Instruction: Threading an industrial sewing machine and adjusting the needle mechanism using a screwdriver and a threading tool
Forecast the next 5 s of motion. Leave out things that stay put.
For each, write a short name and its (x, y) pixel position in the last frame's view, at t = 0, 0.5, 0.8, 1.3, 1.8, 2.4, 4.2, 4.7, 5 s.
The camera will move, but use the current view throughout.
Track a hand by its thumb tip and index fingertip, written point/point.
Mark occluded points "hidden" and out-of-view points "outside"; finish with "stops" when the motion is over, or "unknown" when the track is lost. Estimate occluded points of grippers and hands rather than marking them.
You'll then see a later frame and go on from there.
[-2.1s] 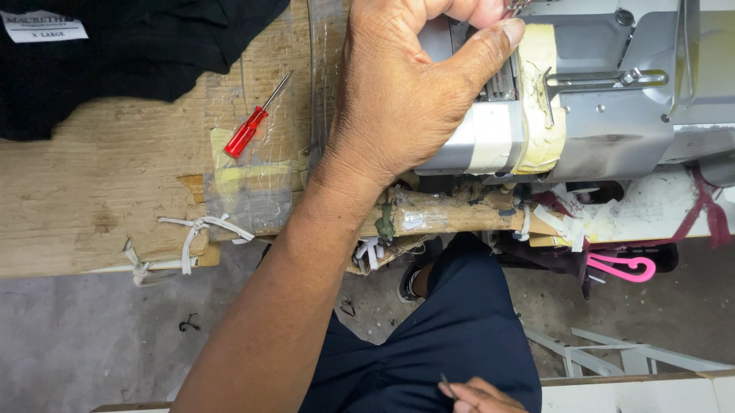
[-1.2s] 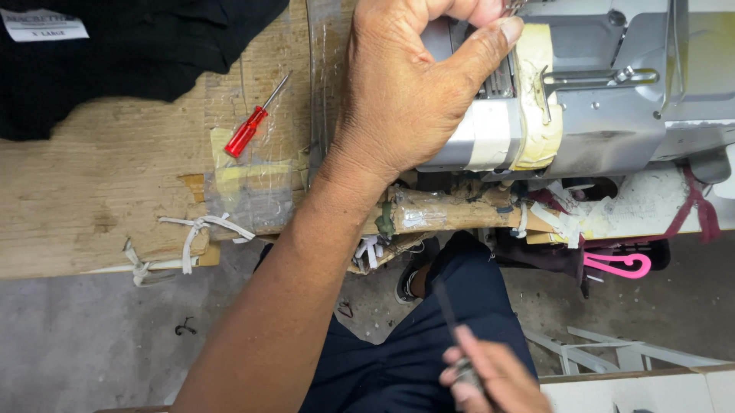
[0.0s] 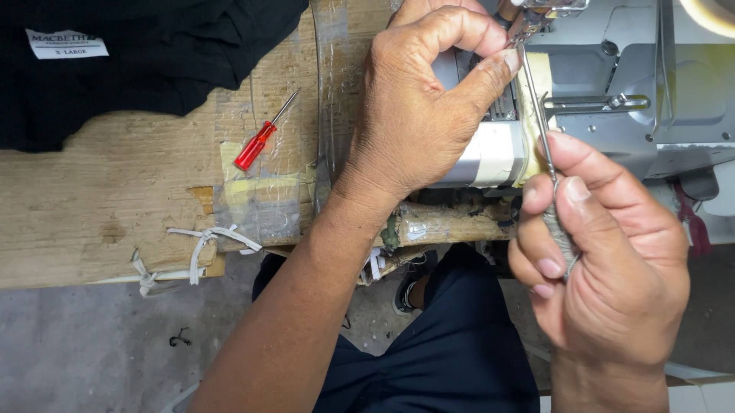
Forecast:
long screwdriver with grey thread-wrapped handle: (555, 180) (565, 175) (564, 174) (561, 171) (561, 169) (566, 121) hidden hidden hidden
left hand: (512, 55)/(502, 56) (514, 55)/(503, 56) (513, 57)/(501, 55) (509, 55)/(500, 53) (509, 53)/(498, 54) (510, 58)/(499, 58) (489, 61)/(509, 49) (495, 73)/(502, 51) (509, 77)/(508, 64)
right hand: (569, 184)/(554, 142) (582, 189)/(562, 139) (581, 189)/(557, 139) (577, 181)/(550, 137) (578, 179)/(551, 137) (583, 165)/(571, 113) unknown

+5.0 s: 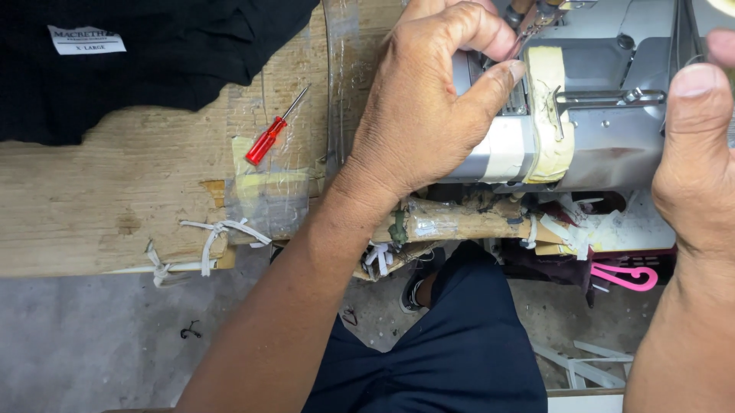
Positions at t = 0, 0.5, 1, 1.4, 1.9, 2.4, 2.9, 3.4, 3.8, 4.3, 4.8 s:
left hand: (513, 69)/(511, 56) (502, 57)/(502, 51) (498, 57)/(495, 46) (481, 68)/(505, 45) (483, 65)/(509, 39) (499, 70)/(502, 55) (497, 53)/(501, 43) (496, 46)/(503, 32) (507, 61)/(513, 32) (499, 49)/(506, 37) (495, 59)/(500, 47)

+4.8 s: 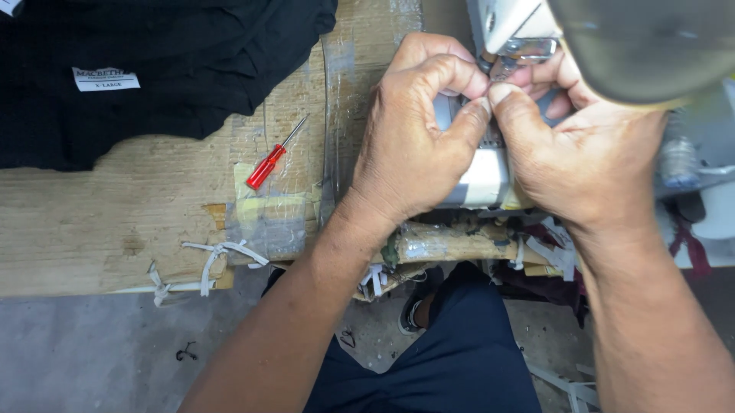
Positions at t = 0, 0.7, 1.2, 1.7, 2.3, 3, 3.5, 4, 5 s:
long screwdriver with grey thread-wrapped handle: (675, 128) (703, 127) (688, 140) (672, 180) (648, 241) (672, 183) (658, 143) (660, 150) (668, 170)
left hand: (481, 103)/(485, 93) (436, 142)/(436, 133) (450, 150)/(446, 133) (514, 93)/(485, 84) (514, 88)/(500, 87) (524, 90)/(489, 95) (475, 106)/(497, 90) (503, 109)/(500, 96) (488, 106)/(486, 106)
right hand: (508, 85)/(514, 83) (654, 133)/(695, 108) (646, 152)/(704, 133) (707, 293)/(688, 294) (642, 256)/(658, 229) (659, 183)/(664, 157) (633, 144)/(660, 117) (553, 122)/(573, 95) (507, 91)/(512, 90)

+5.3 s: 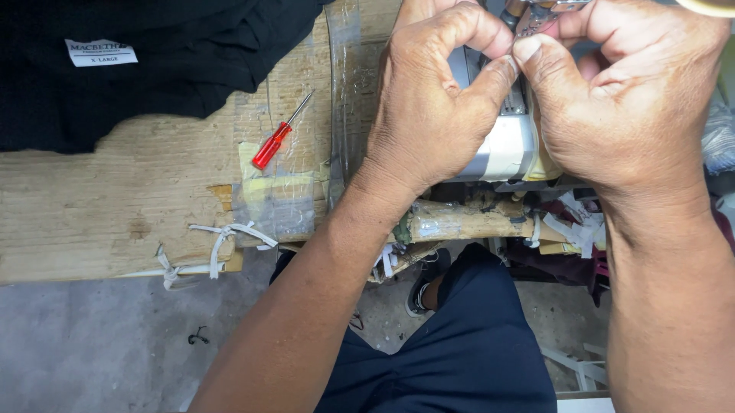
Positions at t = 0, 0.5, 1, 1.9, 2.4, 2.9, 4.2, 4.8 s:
left hand: (513, 58)/(504, 59) (488, 71)/(516, 49) (511, 51)/(517, 54) (521, 58)/(515, 57) (524, 54)/(520, 51) (500, 70)/(523, 49) (506, 59)/(524, 47) (522, 51)/(520, 40)

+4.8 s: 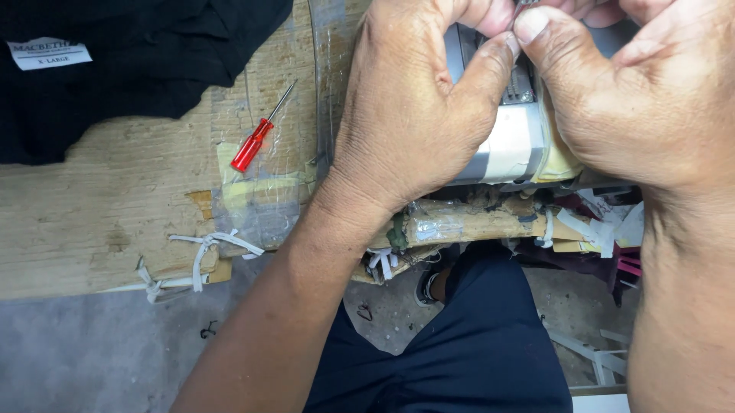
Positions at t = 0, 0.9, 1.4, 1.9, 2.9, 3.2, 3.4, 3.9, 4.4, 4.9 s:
long screwdriver with grey thread-wrapped handle: hidden hidden hidden hidden (590, 206) (584, 199) (577, 197) (578, 197) (587, 196) (587, 195)
left hand: (505, 42)/(503, 28) (476, 48)/(505, 19) (472, 49)/(504, 26) (500, 57)/(509, 28) (523, 23)/(502, 32) (516, 27)/(497, 38) (512, 29)/(496, 38) stops
right hand: (530, 9)/(535, 12) outside outside unknown

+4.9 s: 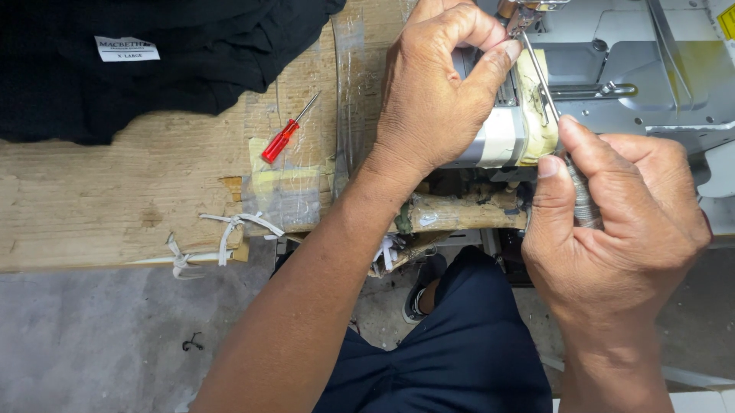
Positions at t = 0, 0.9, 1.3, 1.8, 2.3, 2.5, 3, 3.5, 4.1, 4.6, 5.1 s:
long screwdriver with grey thread-wrapped handle: (568, 161) (569, 152) (567, 147) (572, 145) (585, 150) (581, 149) (571, 318) (523, 350) (599, 388) outside outside
left hand: (509, 47)/(501, 54) (519, 51)/(505, 53) (519, 58)/(505, 51) (486, 80)/(502, 53) (485, 83)/(502, 57) (487, 80)/(505, 55) (504, 238)/(483, 214) (451, 324)/(449, 299) (453, 223)/(451, 198) unknown
right hand: (557, 154)/(567, 122) (568, 150)/(565, 113) (567, 147)/(567, 108) (582, 135)/(545, 102) (590, 136)/(552, 118) (583, 133)/(553, 111) (557, 307)/(558, 255) (517, 354)/(512, 326) (594, 386)/(591, 367) outside (723, 395)/(721, 399)

